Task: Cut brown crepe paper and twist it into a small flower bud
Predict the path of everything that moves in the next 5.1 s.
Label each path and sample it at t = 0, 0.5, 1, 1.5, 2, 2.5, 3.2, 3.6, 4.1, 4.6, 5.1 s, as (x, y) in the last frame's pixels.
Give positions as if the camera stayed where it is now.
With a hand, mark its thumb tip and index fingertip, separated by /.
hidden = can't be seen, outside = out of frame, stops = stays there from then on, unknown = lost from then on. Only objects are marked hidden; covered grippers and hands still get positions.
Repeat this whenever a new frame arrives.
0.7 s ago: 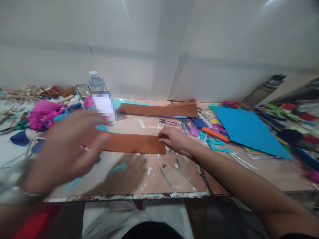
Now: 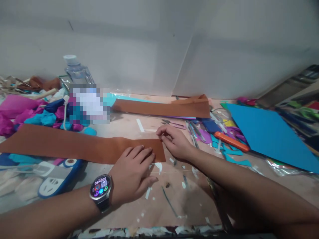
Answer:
brown crepe paper strip: (87, 148) (82, 150) (77, 148) (72, 139) (71, 143) (72, 148) (77, 152) stops
left hand: (157, 178)/(156, 157) (156, 179)/(157, 155) (155, 178)/(157, 154) (156, 177)/(156, 154) (156, 177)/(156, 154) (158, 174)/(155, 154) (162, 173)/(158, 152) (161, 176)/(157, 153) (161, 180)/(158, 154) (159, 181)/(156, 156) (158, 176)/(152, 149)
right hand: (163, 136)/(158, 135) (160, 141)/(159, 143) (163, 139)/(159, 138) (156, 144)/(155, 143) (157, 144)/(157, 144) (157, 143)/(158, 143) (156, 144)/(156, 144) (156, 148)/(154, 146) (156, 148)/(151, 148) stops

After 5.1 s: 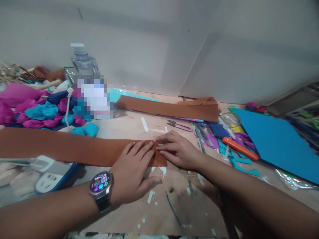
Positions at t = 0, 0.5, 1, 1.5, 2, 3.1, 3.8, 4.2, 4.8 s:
left hand: (162, 180)/(156, 150) (161, 177)/(155, 148) (162, 178)/(158, 150) (163, 176)/(158, 152) (163, 175)/(157, 149) (161, 173)/(157, 149) stops
right hand: (162, 151)/(154, 150) (163, 150)/(155, 150) (164, 149)/(155, 150) (166, 147)/(155, 148) (165, 150)/(152, 148) (165, 149)/(155, 149) (167, 148)/(154, 148) (168, 148)/(154, 144) (168, 145)/(157, 145)

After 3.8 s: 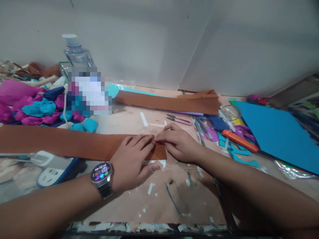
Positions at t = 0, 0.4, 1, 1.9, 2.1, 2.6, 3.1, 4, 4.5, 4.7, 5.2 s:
right hand: (166, 142)/(153, 142) (167, 141)/(153, 138) (168, 139)/(156, 138) (165, 142)/(155, 139) (165, 142)/(156, 140) (163, 142)/(156, 139) (164, 141)/(156, 141) (170, 142)/(158, 144) (170, 141)/(161, 144) (168, 141)/(161, 144) (169, 142)/(157, 142)

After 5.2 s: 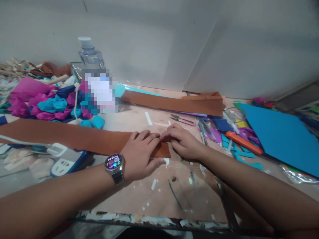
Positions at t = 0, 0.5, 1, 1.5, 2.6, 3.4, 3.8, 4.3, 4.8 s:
left hand: (166, 160)/(163, 142) (168, 160)/(165, 138) (165, 158)/(163, 139) (157, 150)/(157, 149) (163, 157)/(163, 142) (162, 156)/(161, 141) stops
right hand: (173, 141)/(161, 141) (172, 139)/(165, 143) (173, 138)/(170, 145) (170, 139)/(165, 139) (168, 138)/(162, 143) (171, 138)/(161, 140) (170, 140)/(160, 141) (170, 138)/(161, 139) (169, 136)/(163, 139)

